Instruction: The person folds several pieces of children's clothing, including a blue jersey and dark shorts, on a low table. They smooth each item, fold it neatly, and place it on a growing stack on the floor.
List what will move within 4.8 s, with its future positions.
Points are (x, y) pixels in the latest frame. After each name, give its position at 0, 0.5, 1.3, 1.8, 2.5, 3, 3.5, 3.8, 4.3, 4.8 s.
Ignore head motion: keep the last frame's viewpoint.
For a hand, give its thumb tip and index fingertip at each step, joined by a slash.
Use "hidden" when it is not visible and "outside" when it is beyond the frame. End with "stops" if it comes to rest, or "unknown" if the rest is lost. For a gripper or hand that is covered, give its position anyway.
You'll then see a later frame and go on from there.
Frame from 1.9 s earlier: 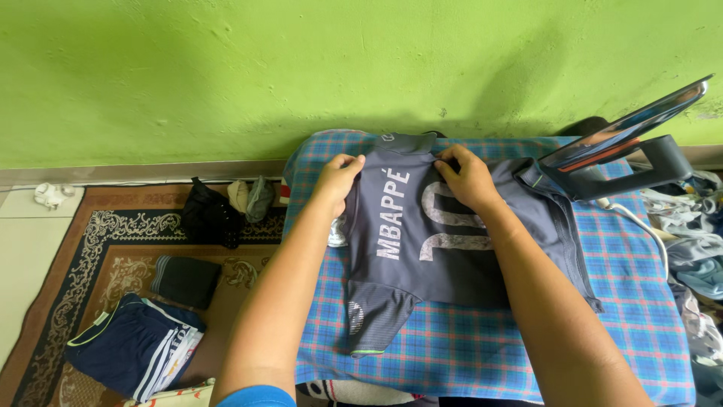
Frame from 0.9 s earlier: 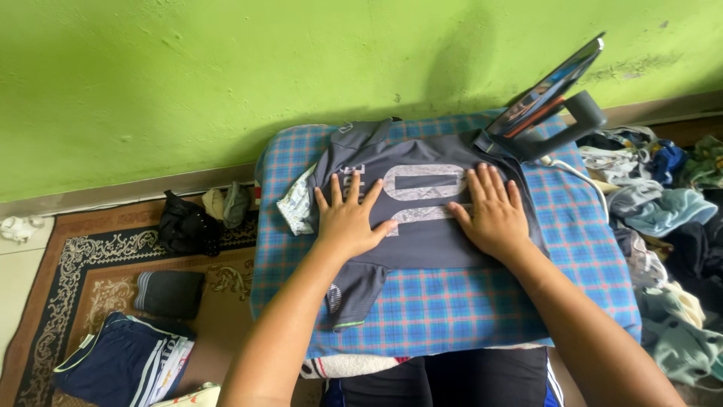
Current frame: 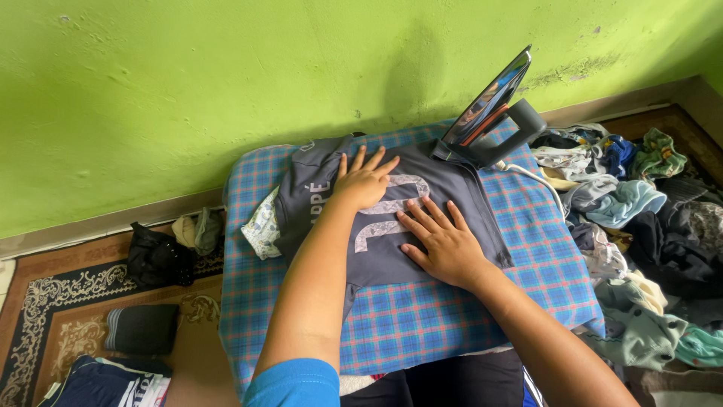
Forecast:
grey Mbappé football jersey: (393, 215) (393, 215) (385, 193) (391, 194) (393, 210) (403, 212) (400, 214) (401, 215) (397, 213) (393, 209)
left hand: (386, 176)/(397, 158) (372, 231)/(368, 209) (288, 198)/(287, 182) (299, 216)/(297, 229) (295, 256)/(284, 257) (312, 215)/(298, 200) (337, 248)/(332, 218) (338, 248)/(318, 213) (308, 229)/(298, 232) (294, 192)/(278, 182)
right hand: (404, 250)/(400, 213) (442, 267)/(436, 241) (488, 190)/(485, 181) (480, 200)/(489, 178) (486, 216)/(494, 186) (338, 218)/(350, 201) (340, 208)/(340, 185) (332, 210)/(331, 195) (345, 256)/(339, 254) (417, 180)/(412, 164)

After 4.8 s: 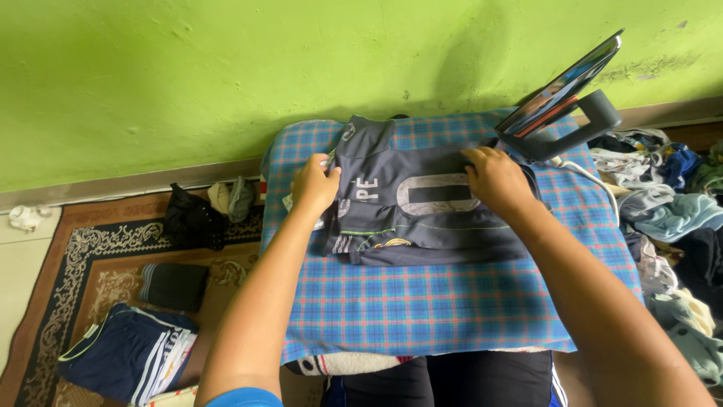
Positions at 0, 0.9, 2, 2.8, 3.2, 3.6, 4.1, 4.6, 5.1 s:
grey Mbappé football jersey: (435, 198) (435, 195) (431, 202) (432, 217) (445, 212) (442, 210) (443, 211) (440, 215) (465, 208)
left hand: (339, 170)/(323, 158) (402, 220)/(395, 211) (352, 135)/(349, 127) (345, 228)/(349, 224) (359, 220)/(359, 199) (330, 196)/(328, 193) (335, 189)/(333, 175) (398, 232)/(400, 202) (470, 209)/(468, 173)
right hand: (470, 170)/(466, 152) (501, 213)/(503, 207) (472, 165)/(469, 159) (517, 217)/(510, 198) (386, 216)/(385, 183) (385, 213)/(387, 181) (382, 207)/(381, 183) (487, 212)/(512, 178) (537, 188)/(552, 190)

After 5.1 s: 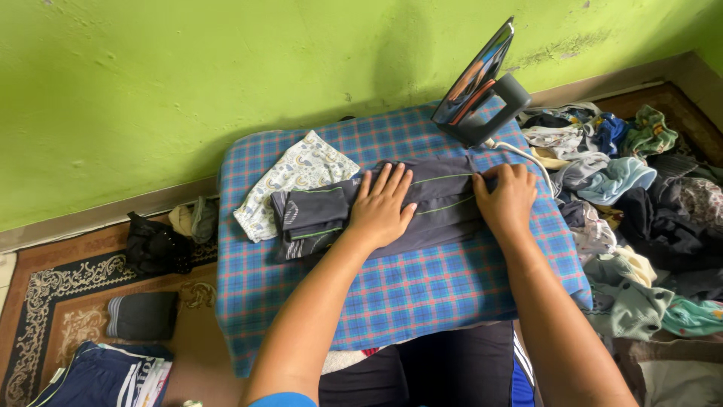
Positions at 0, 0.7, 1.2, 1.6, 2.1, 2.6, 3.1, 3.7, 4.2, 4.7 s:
grey Mbappé football jersey: (409, 206) (396, 203) (314, 227) (315, 229) (328, 225) (339, 198) (408, 202) stops
electric clothes iron: (480, 94) (480, 94) (480, 94) (480, 94) (480, 94) (480, 94) (480, 94) (417, 130) (395, 184) (395, 186)
left hand: (415, 206)/(409, 172) (412, 195)/(403, 172) (295, 206)/(299, 199) (294, 229)/(273, 210) (323, 234)/(298, 200) (342, 222)/(316, 186) (390, 228)/(367, 186) (374, 231)/(370, 228) (373, 237)/(367, 241) (374, 237)/(365, 243)
right hand: (475, 178)/(489, 178) (435, 163)/(456, 161) (313, 196)/(310, 194) (351, 202)/(351, 183) (363, 197)/(377, 192) (357, 159)/(372, 149) (497, 136)/(525, 142) (409, 132)/(437, 109) (368, 182)/(385, 155) (367, 185)/(384, 156)

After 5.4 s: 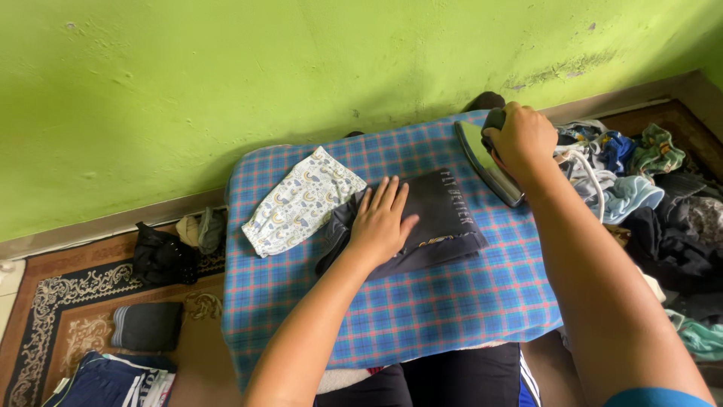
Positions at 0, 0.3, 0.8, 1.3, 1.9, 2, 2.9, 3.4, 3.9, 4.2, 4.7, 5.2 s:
grey Mbappé football jersey: (429, 210) (429, 210) (412, 188) (432, 201) (433, 207) (433, 209) (421, 231) stops
grey shorts: (407, 251) (407, 251) (407, 251) (407, 251) (407, 251) (407, 251) (407, 251) (350, 249) (424, 230) (459, 213) (418, 246) (418, 246)
electric clothes iron: (499, 156) (515, 154) (515, 154) (515, 154) (515, 154) (515, 154) (515, 154) (515, 154) (515, 154) (515, 154) (498, 149) (442, 182)
left hand: (414, 215)/(403, 183) (419, 220)/(402, 181) (378, 165)/(406, 182) (408, 182)/(411, 180) (400, 221)/(392, 228) (413, 237)/(401, 244) (337, 250)/(305, 219) (325, 234)/(308, 245) (431, 183)/(415, 175) (445, 205)/(437, 184) (441, 228)/(426, 197) (412, 241)/(407, 256)
right hand: (485, 129)/(506, 109) (439, 172)/(457, 166) (411, 165)/(429, 154) (417, 262)/(416, 241) (467, 213)/(482, 221) (465, 214)/(481, 225) (398, 267)/(395, 226) (408, 260)/(406, 245) (475, 174)/(447, 174) (467, 193)/(483, 166) (492, 140)/(506, 106) (428, 178)/(438, 145)

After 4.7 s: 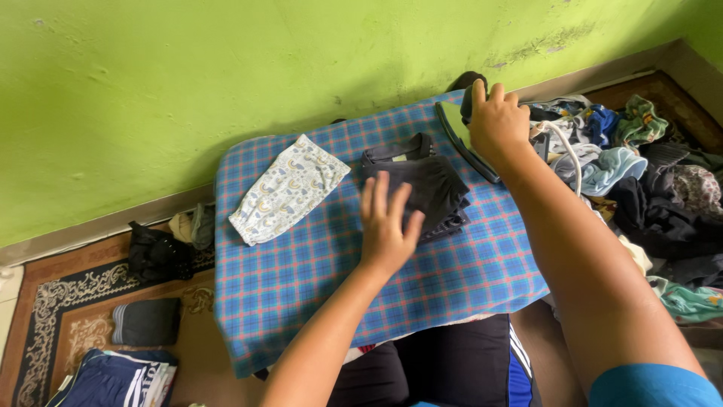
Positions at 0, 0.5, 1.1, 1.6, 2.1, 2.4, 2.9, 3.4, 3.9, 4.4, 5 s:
grey Mbappé football jersey: (411, 172) (411, 172) (411, 172) (411, 172) (411, 172) (411, 172) (411, 172) (411, 172) (382, 205) (166, 235) (76, 376)
grey shorts: (424, 192) (424, 192) (424, 192) (424, 192) (424, 192) (424, 192) (424, 192) (424, 192) (376, 207) (131, 259) (53, 391)
electric clothes iron: (480, 133) (422, 171) (408, 194) (407, 194) (409, 199) (414, 192) (473, 64) (461, 99) stops
left hand: (423, 215)/(407, 185) (398, 229)/(394, 245) (403, 240)/(393, 254) (403, 240)/(393, 254) (403, 239)/(394, 252) (403, 237)/(394, 250) (388, 214)/(385, 227) (393, 212)/(383, 221) (358, 187)/(370, 179) (132, 235)/(154, 218) (59, 399)/(73, 378)
right hand: (472, 125)/(485, 89) (407, 166)/(415, 132) (380, 184)/(396, 160) (378, 184)/(399, 162) (383, 188)/(404, 166) (393, 175)/(412, 152) (485, 68)/(506, 74) (471, 145)/(501, 128) (421, 180)/(427, 182) (212, 200)/(213, 215) (106, 342)/(113, 344)

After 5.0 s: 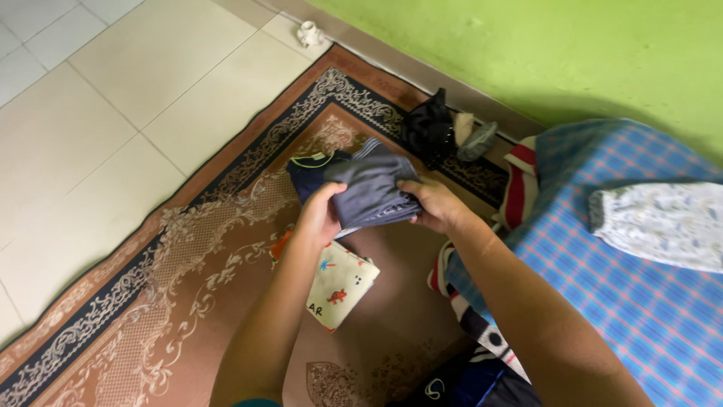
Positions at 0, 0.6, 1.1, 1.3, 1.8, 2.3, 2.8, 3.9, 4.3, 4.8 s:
grey Mbappé football jersey: (373, 187) (332, 185) (334, 179) (335, 180) (322, 188) (322, 188) hidden hidden hidden hidden
grey shorts: (373, 190) (337, 194) (337, 187) (338, 189) (325, 196) (325, 196) hidden hidden hidden hidden
left hand: (342, 184)/(352, 176) (320, 211)/(319, 213) (323, 197)/(311, 192) (329, 206)/(314, 201) (356, 177)/(332, 160) (592, 188)/(601, 159) outside outside outside outside
right hand: (398, 180)/(393, 183) (390, 196)/(394, 196) (371, 186)/(368, 182) (373, 187)/(371, 182) (390, 182)/(387, 172) (663, 207)/(643, 177) outside outside outside outside

